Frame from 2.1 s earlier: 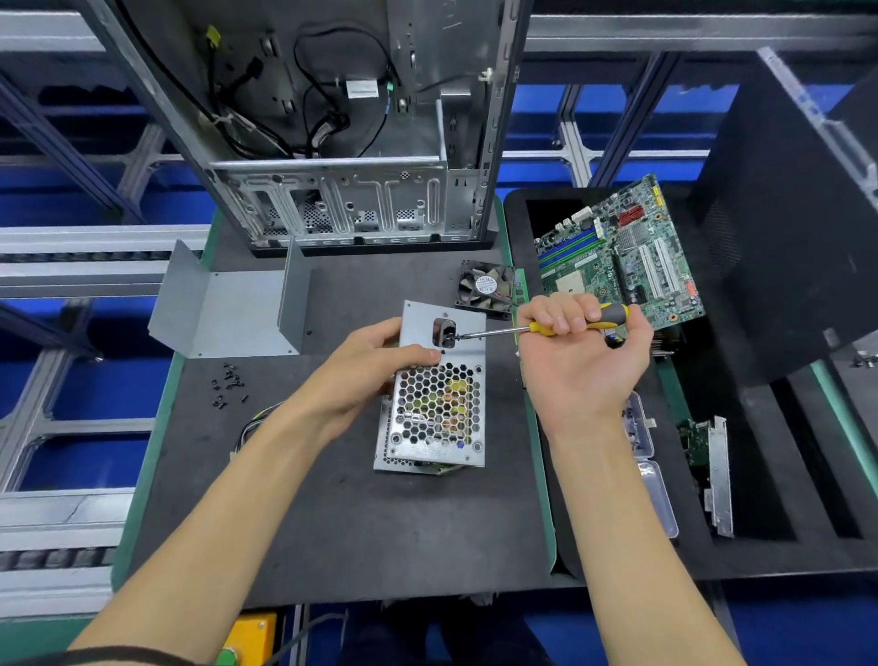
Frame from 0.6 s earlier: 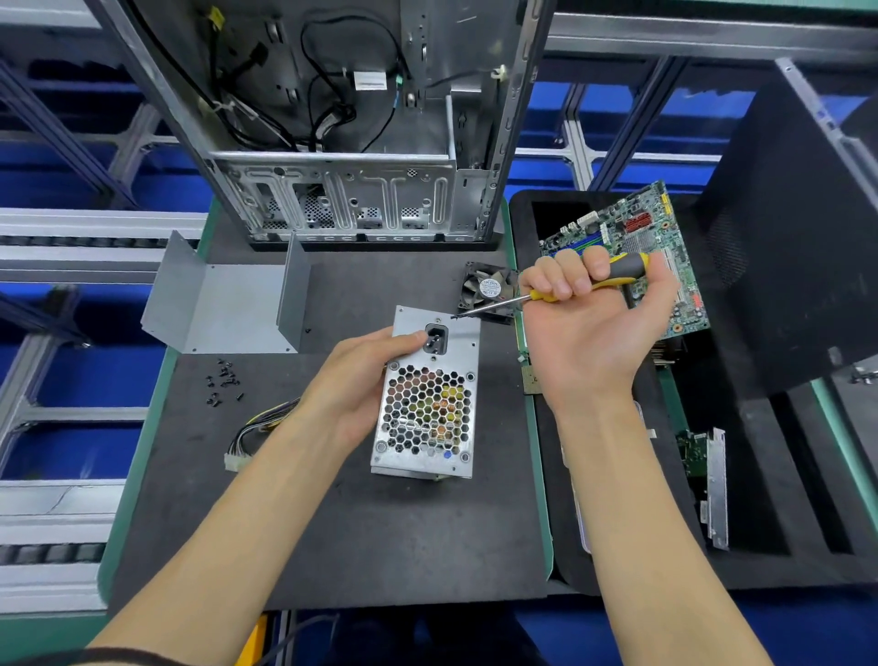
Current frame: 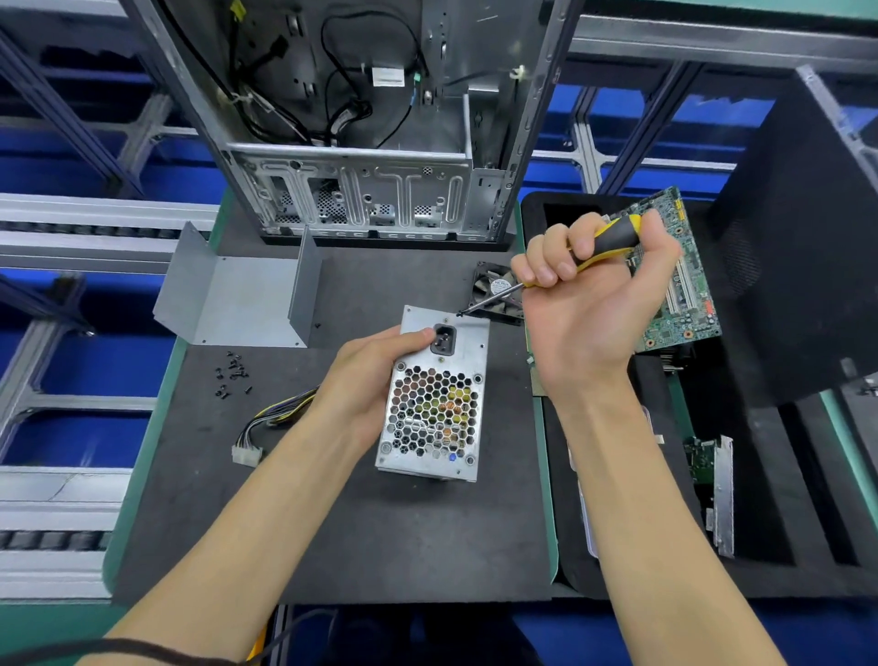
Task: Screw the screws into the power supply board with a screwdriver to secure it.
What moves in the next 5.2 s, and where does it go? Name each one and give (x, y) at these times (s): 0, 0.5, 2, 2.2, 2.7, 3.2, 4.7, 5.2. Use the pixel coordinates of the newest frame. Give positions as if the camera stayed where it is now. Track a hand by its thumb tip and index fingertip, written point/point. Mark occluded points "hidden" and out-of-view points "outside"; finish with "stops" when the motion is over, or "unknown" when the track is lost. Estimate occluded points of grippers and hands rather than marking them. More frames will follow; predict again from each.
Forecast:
yellow and black screwdriver: (560, 265) (526, 251) (464, 253) (466, 250) (461, 259) (460, 244) (467, 246) (453, 251)
right hand: (628, 214)/(587, 262) (574, 195)/(537, 247) (447, 194)/(463, 192) (480, 182)/(439, 187) (442, 192)/(452, 196) (476, 172)/(428, 167) (480, 179)/(448, 177) (463, 184)/(417, 198)

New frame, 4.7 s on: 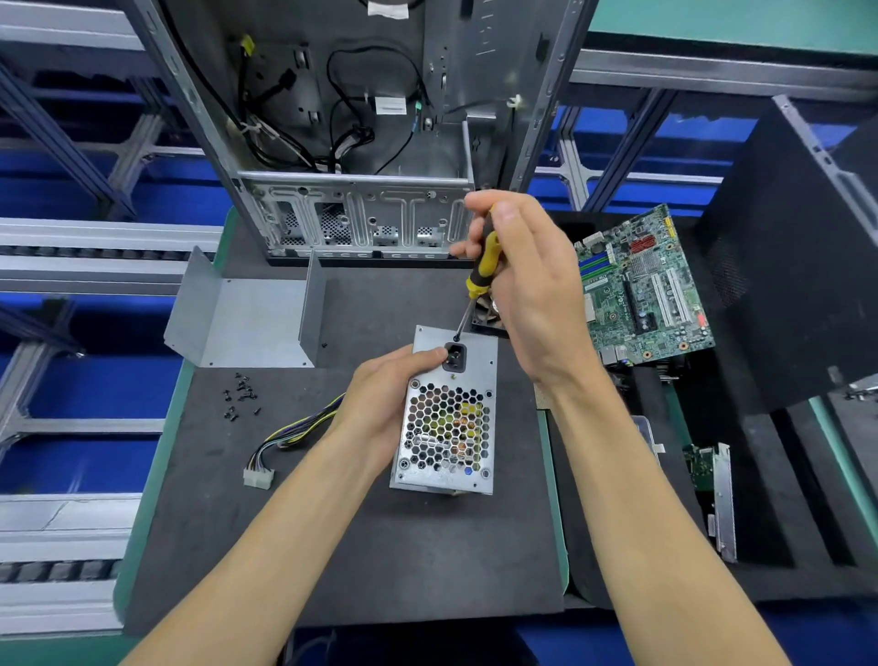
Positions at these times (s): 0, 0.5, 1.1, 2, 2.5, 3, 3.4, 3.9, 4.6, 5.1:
yellow and black screwdriver: (481, 272) (470, 278) (506, 275) (740, 413) (793, 468) (799, 471) (779, 447) (720, 391) (736, 423) (747, 420)
left hand: (447, 357)/(461, 355) (448, 359)/(460, 356) (450, 357)/(460, 359) (641, 473)/(666, 480) (627, 449)/(632, 454) (643, 447)/(639, 455) (654, 439)/(661, 441) (588, 432)/(600, 426) (590, 452)/(588, 455) (606, 431)/(607, 440)
right hand: (494, 210)/(462, 207) (478, 215)/(435, 229) (551, 203)/(500, 227) (816, 364)/(793, 379) (859, 437)/(836, 448) (866, 441)/(845, 450) (849, 419)/(830, 427) (784, 359)/(768, 371) (799, 391)/(780, 402) (816, 392)/(799, 401)

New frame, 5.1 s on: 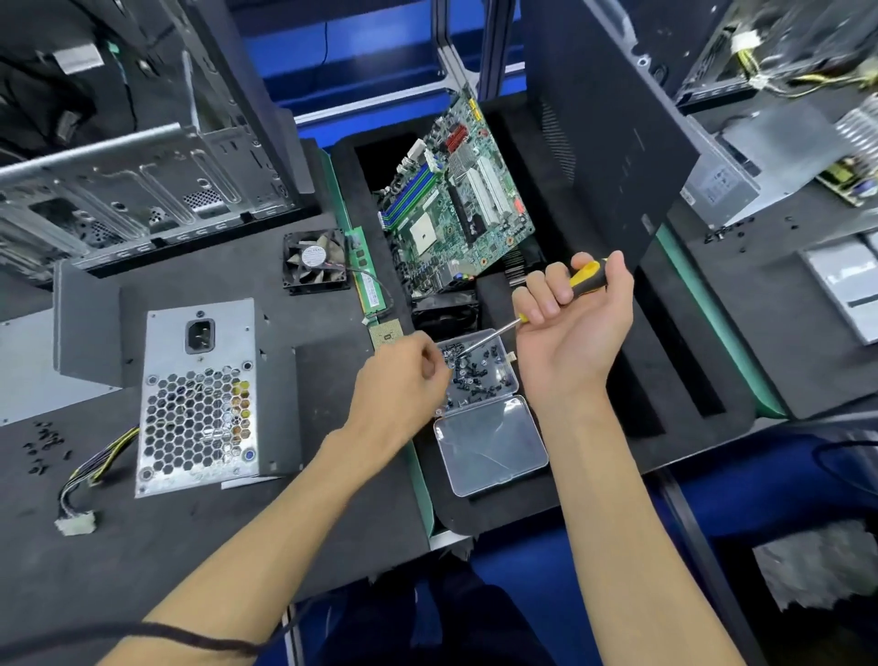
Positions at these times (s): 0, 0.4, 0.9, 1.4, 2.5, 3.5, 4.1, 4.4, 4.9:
yellow and black screwdriver: (538, 308) (492, 271) (374, 257) (302, 261) (207, 282) (157, 288) (49, 317) (36, 316) (68, 307)
small black screw: hidden (393, 314) (296, 309) (257, 318) (196, 360) (183, 363) (169, 367) stops
left hand: (433, 361)/(437, 370) (379, 322)/(388, 322) (266, 322)/(265, 323) (207, 335)/(211, 347) (164, 372)/(198, 370) (178, 382)/(211, 359) stops
right hand: (599, 255)/(574, 271) (570, 219)/(534, 239) (448, 191)/(406, 222) (371, 181)/(330, 224) (246, 194)/(206, 248) (174, 202)/(142, 255) outside/(14, 235) outside outside

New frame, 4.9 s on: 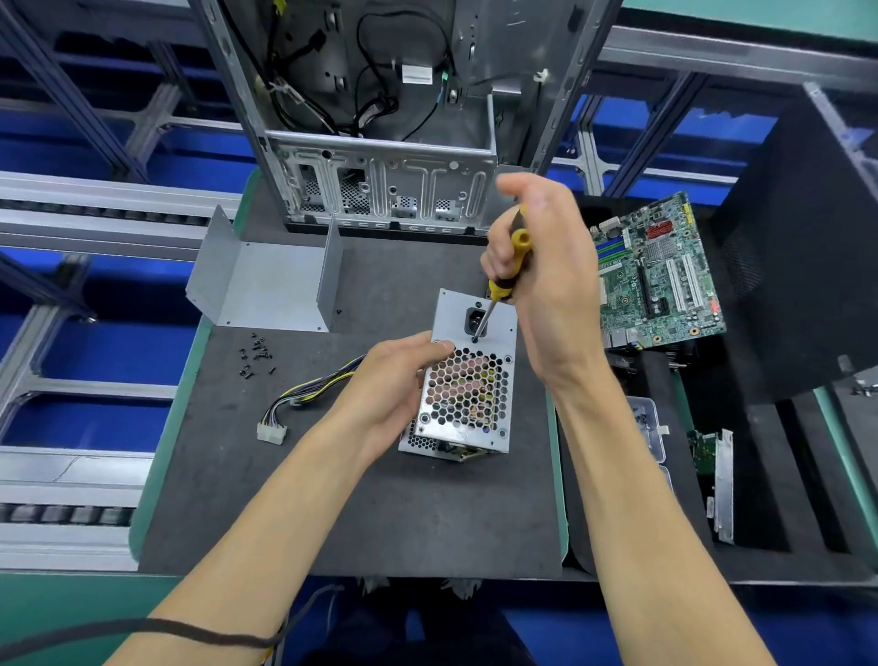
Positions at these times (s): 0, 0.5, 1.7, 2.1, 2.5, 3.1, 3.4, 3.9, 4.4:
metal power supply unit with cables: (466, 376) (466, 377) (466, 381) (467, 382) (466, 384) (463, 382) (467, 381) (525, 419) (514, 413)
yellow and black screwdriver: (505, 279) (500, 272) (506, 272) (504, 274) (489, 282) (496, 278) (567, 314) (579, 341) (572, 358)
left hand: (454, 351)/(477, 339) (452, 352)/(475, 341) (452, 351)/(475, 340) (452, 350)/(474, 344) (451, 351)/(472, 343) (451, 350)/(474, 343) (431, 343)/(460, 357) (503, 387)/(531, 376) (465, 402)/(447, 388)
right hand: (521, 193)/(492, 201) (515, 200)/(474, 211) (524, 210)/(489, 204) (534, 215)/(483, 196) (478, 239)/(507, 230) (489, 218)/(531, 227) (587, 223)/(589, 248) (531, 317)/(569, 333) (553, 357)/(561, 348)

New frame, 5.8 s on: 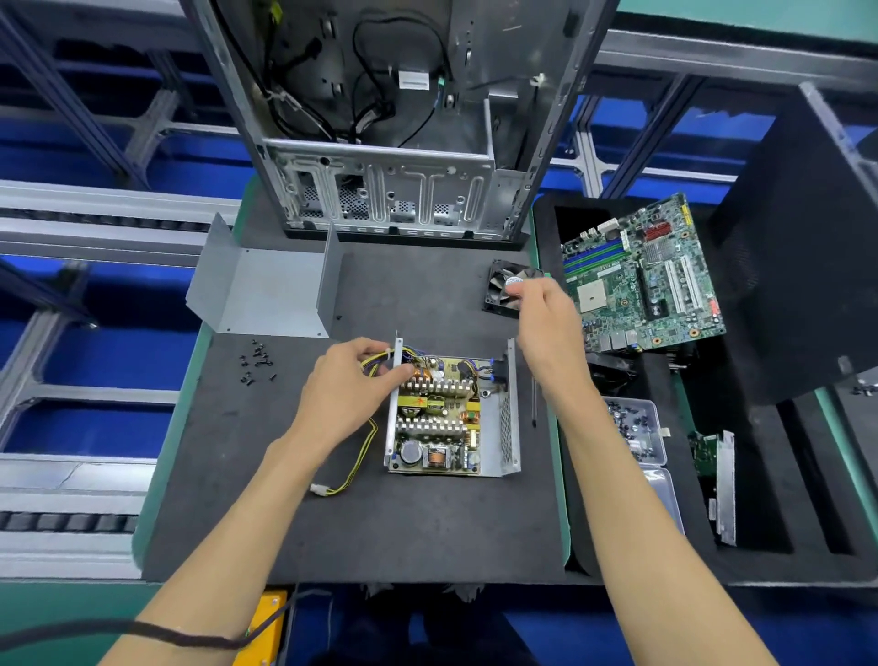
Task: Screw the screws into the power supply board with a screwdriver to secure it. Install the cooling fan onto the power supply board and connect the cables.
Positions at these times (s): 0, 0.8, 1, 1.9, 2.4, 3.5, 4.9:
yellow and black screwdriver: (534, 378) (412, 296) (410, 299) stops
left hand: (413, 361)/(393, 348) (369, 355)/(376, 353) (362, 354)/(363, 346) (362, 365)/(377, 364) (372, 384)/(384, 378) (434, 346)/(440, 331) (516, 313)/(505, 264)
right hand: (527, 284)/(504, 284) (449, 280)/(440, 286) (446, 285)/(437, 289) (384, 338)/(392, 342) (397, 335)/(396, 338) (483, 358)/(469, 360) (564, 295)/(557, 297)

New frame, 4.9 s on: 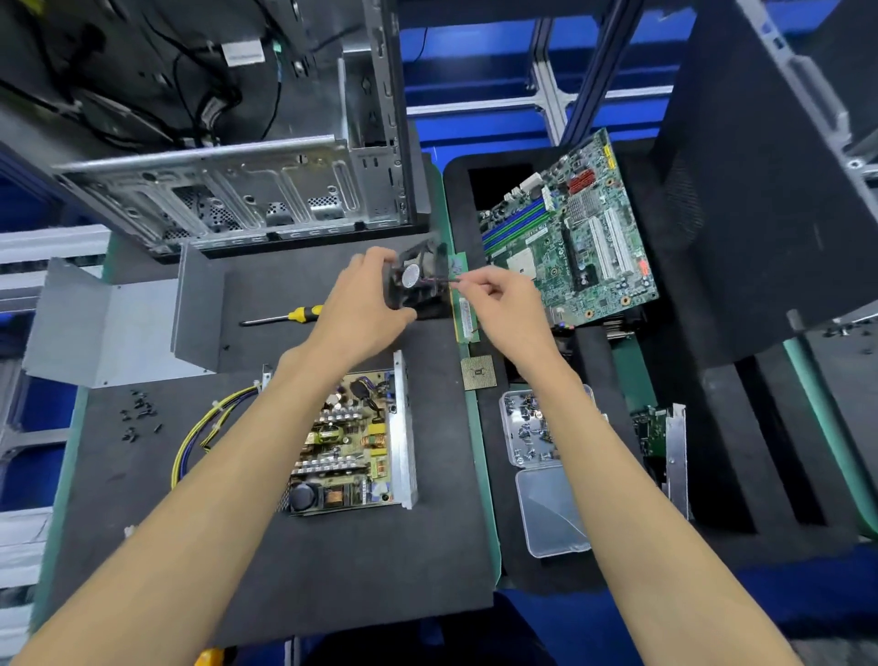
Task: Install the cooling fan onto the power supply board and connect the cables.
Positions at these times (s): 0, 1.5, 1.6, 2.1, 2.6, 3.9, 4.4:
black cooling fan: (416, 276) (287, 346) (282, 344) (279, 374) (326, 375) (281, 391) (365, 447)
left hand: (413, 312)/(394, 257) (256, 341)/(291, 293) (208, 342)/(222, 259) (266, 458)/(267, 304) (242, 370)/(261, 328) (279, 429)/(248, 347) (377, 515)/(379, 394)
right hand: (461, 285)/(454, 288) (246, 441)/(278, 305) (241, 435)/(283, 297) (257, 444)/(278, 315) (326, 336)/(256, 365) (384, 331)/(366, 327) (397, 363)/(399, 354)

